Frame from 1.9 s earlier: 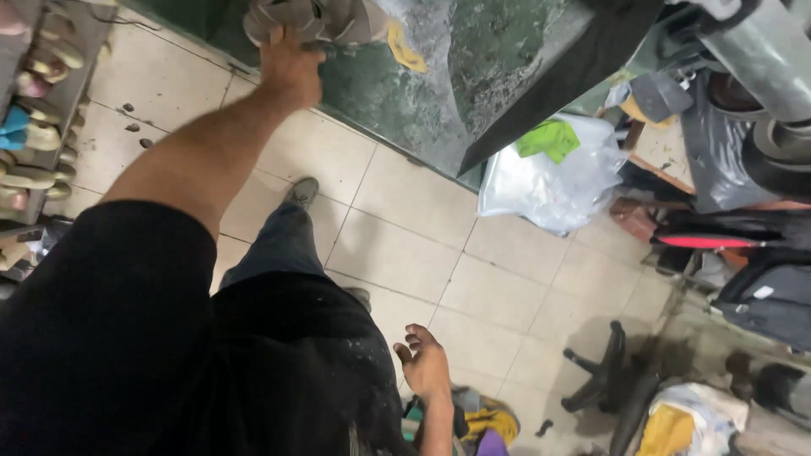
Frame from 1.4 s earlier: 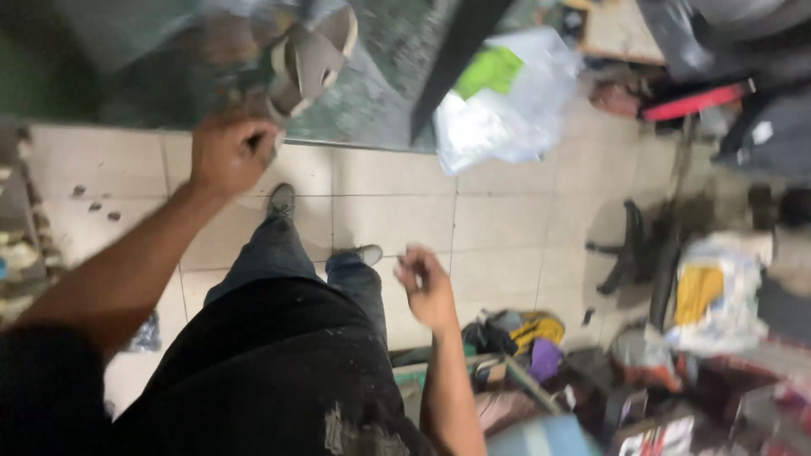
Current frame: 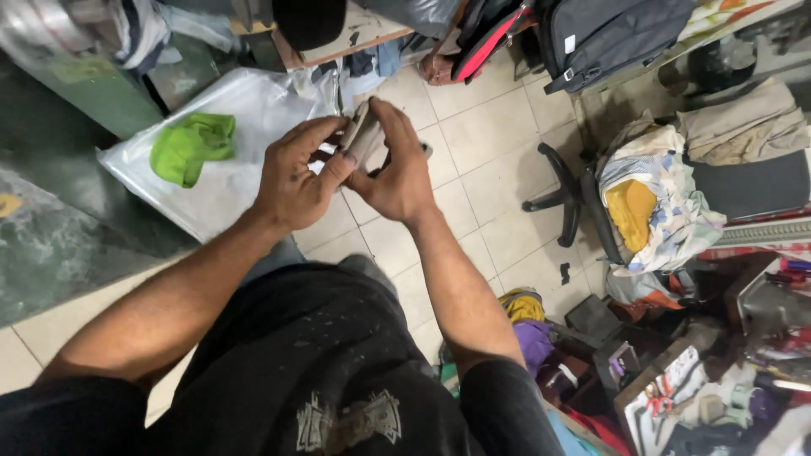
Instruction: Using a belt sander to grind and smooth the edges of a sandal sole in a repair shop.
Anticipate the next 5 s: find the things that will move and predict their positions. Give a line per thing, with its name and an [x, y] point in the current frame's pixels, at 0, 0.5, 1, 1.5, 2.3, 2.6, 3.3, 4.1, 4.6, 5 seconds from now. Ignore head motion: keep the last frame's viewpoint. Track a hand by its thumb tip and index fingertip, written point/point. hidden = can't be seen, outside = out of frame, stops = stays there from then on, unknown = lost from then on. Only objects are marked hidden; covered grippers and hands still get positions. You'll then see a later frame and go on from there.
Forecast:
grey-brown strap sandal: [365, 139] [381, 23] [376, 12] [378, 8] [375, 14] [382, 69] [97, 318] outside outside outside
left hand: [352, 157]/[345, 121] [415, 90]/[364, 14] [437, 62]/outside [445, 47]/outside [433, 64]/[349, 3] [390, 102]/[353, 55] outside outside outside outside
right hand: [340, 167]/[375, 99] [364, 70]/outside [369, 45]/outside [367, 29]/outside [368, 42]/outside [373, 90]/[364, 12] [89, 246]/[57, 227] outside outside outside

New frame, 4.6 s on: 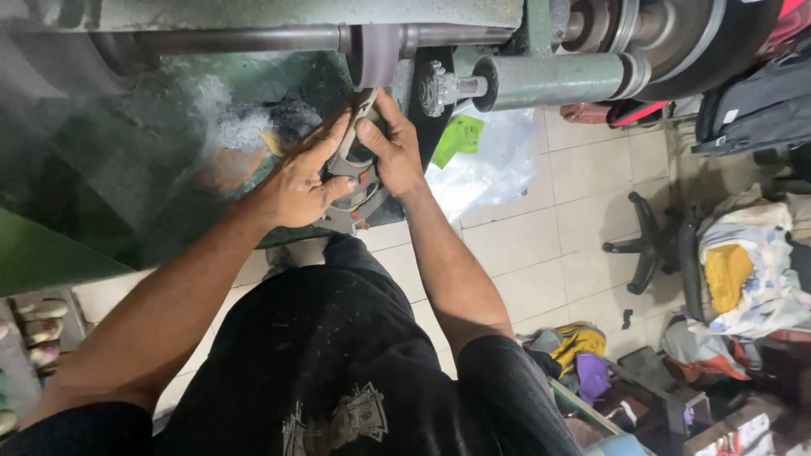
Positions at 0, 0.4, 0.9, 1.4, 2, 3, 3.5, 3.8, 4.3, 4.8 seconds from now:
grey-brown strap sandal: [355, 162] [350, 169] [351, 166] [342, 170] [329, 190] [344, 179] [357, 193] [359, 182] [359, 145] [364, 132]
left hand: [353, 180]/[351, 113] [358, 176]/[354, 106] [353, 178]/[354, 112] [358, 182]/[354, 108] [363, 160]/[351, 96] [343, 155]/[342, 130] [352, 140]/[356, 127] [353, 141]/[349, 124] [338, 149]/[339, 126] [348, 147]/[343, 124]
right hand: [361, 121]/[366, 85] [363, 112]/[356, 87] [360, 120]/[358, 86] [364, 118]/[353, 93] [365, 105]/[345, 98] [354, 144]/[373, 114] [382, 158]/[389, 147] [367, 147]/[391, 122] [348, 133]/[386, 102] [347, 129]/[376, 94]

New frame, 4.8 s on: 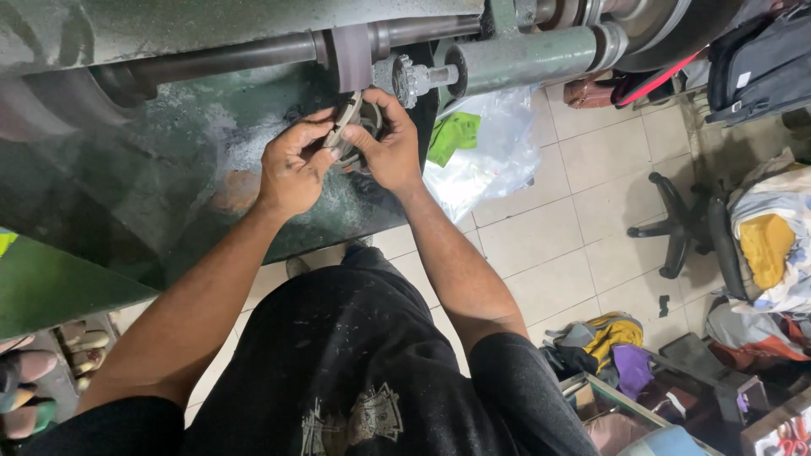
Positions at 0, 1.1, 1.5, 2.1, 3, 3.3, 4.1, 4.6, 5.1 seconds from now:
grey-brown strap sandal: [355, 133] [353, 146] [343, 160] [326, 177] [315, 186] [332, 140] [347, 133] [350, 142] [340, 166]
left hand: [341, 148]/[334, 127] [349, 146]/[339, 123] [345, 138]/[339, 115] [347, 125]/[336, 101] [349, 150]/[338, 100] [327, 169]/[331, 122] [333, 153]/[332, 130] [341, 156]/[336, 130] [343, 149]/[338, 117]
right hand: [338, 132]/[362, 95] [347, 123]/[361, 94] [343, 112]/[350, 90] [353, 106]/[344, 96] [352, 108]/[336, 105] [351, 126]/[350, 102] [343, 130]/[361, 100] [347, 127]/[362, 98] [350, 110]/[350, 97]

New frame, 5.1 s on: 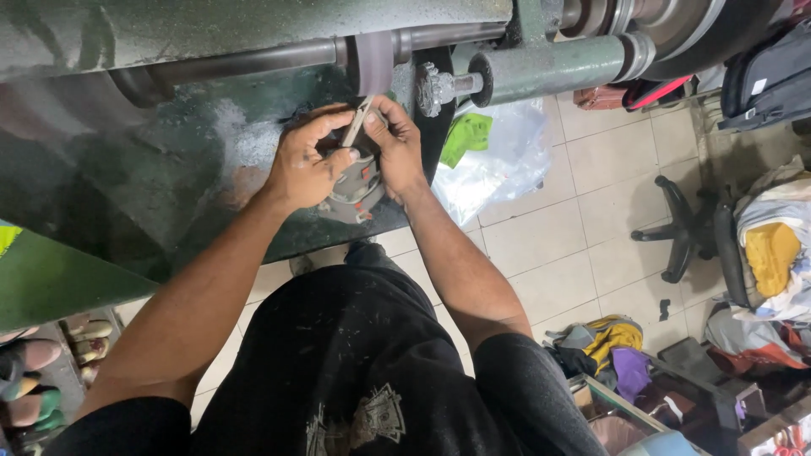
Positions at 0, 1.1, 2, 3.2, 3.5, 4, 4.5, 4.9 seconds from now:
grey-brown strap sandal: [355, 168] [357, 190] [377, 245] [367, 191] stops
left hand: [360, 151]/[355, 118] [355, 174]/[348, 141] [355, 193]/[363, 169] [365, 133]/[367, 99] [360, 153]/[361, 113] [365, 141]/[367, 103] [368, 133]/[366, 99] [356, 180]/[358, 128]
right hand: [367, 111]/[367, 98] [363, 147]/[376, 127] [357, 231]/[388, 182] [376, 148]/[377, 101] [377, 164]/[379, 104] [385, 144]/[377, 102] [384, 139]/[372, 99] [361, 190]/[389, 118]

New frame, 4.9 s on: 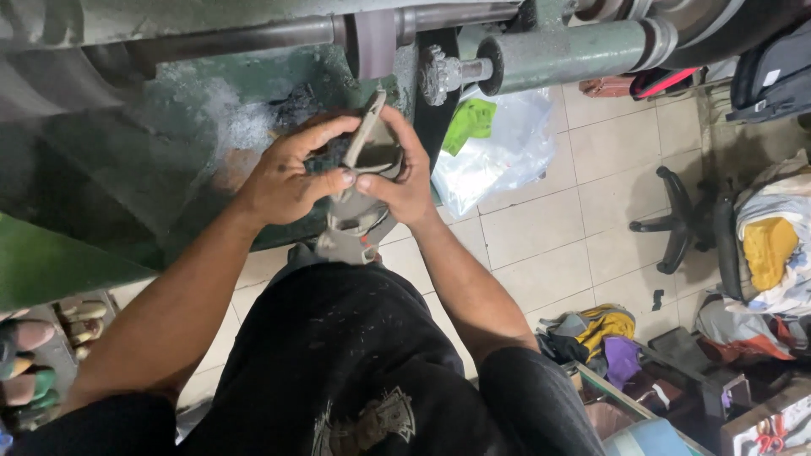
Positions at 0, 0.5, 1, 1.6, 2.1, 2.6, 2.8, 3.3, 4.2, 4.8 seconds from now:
grey-brown strap sandal: [362, 184] [358, 161] [358, 180] [444, 235] [613, 282] [686, 230] [709, 174] [723, 98] [715, 85] [723, 81]
left hand: [353, 172]/[355, 116] [332, 140]/[333, 123] [306, 145]/[314, 125] [416, 164]/[422, 144] [609, 248]/[620, 203] [654, 249]/[677, 210] [689, 198]/[696, 155] [747, 128]/[717, 86] [772, 125]/[707, 71] outside/[731, 62]
right hand: [358, 181]/[389, 105] [328, 181]/[375, 122] [414, 224]/[402, 190] [456, 299]/[463, 259] [599, 337]/[622, 304] [719, 222]/[746, 211] [791, 149]/[800, 141] [754, 39]/[768, 11] outside outside

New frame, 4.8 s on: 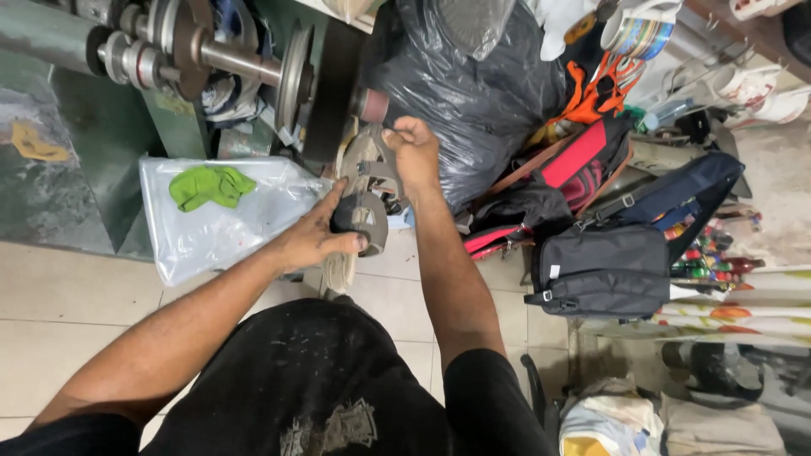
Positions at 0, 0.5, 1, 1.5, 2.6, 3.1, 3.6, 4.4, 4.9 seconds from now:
left hand: [371, 242]/[345, 177] [383, 211]/[351, 164] [385, 248]/[355, 184] [392, 207]/[357, 167] [389, 221]/[357, 177] [390, 198]/[358, 168] [388, 247]/[354, 184] [390, 214]/[353, 167] [382, 217]/[351, 174]
right hand: [387, 132]/[397, 125] [383, 124]/[391, 117] [385, 137]/[392, 130] [382, 127]/[387, 120] [384, 133]/[389, 126] [381, 126]/[386, 118] [382, 142]/[389, 135] [380, 131]/[387, 123] [381, 155]/[408, 141]

